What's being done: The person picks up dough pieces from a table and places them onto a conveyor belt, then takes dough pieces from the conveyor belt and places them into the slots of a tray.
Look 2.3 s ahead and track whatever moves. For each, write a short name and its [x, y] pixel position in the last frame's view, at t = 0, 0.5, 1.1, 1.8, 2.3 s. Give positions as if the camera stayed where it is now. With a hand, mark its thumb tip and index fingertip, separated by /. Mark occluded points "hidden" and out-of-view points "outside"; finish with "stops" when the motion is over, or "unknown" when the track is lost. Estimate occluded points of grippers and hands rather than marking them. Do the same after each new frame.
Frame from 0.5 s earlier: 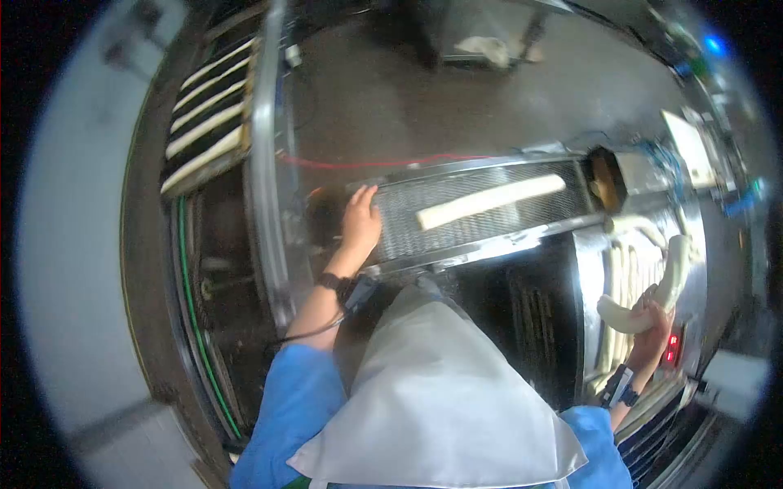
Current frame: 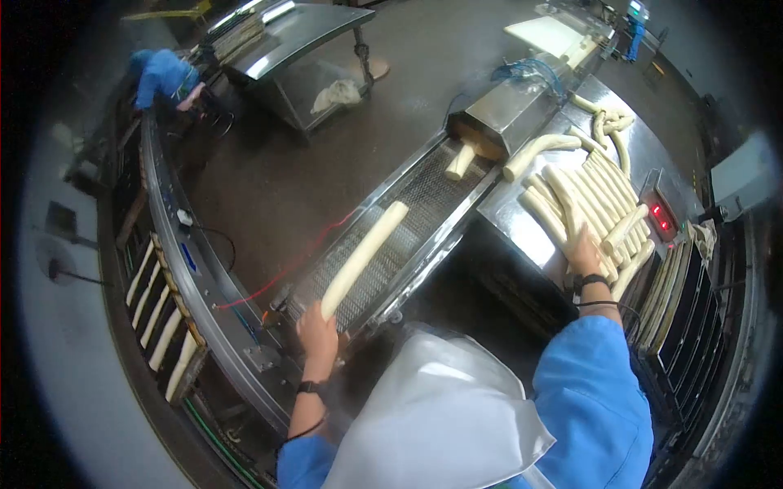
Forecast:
long curved dough log: [571, 214] [566, 218] [550, 216] stops
long pale dough log: [363, 257] [343, 277] [400, 182] [404, 175] [364, 200]
long pale dough log: [461, 160] [461, 160] [461, 160] [414, 198] [377, 225]
left hand: [332, 318]/[319, 301] [324, 334]/[310, 324] [420, 202]/[402, 180] [360, 231]/[356, 222] [322, 265]/[316, 256]
right hand: [572, 240]/[587, 222] [587, 274]/[589, 261] [583, 277]/[583, 256] [579, 261]/[608, 240] [565, 260]/[574, 217]

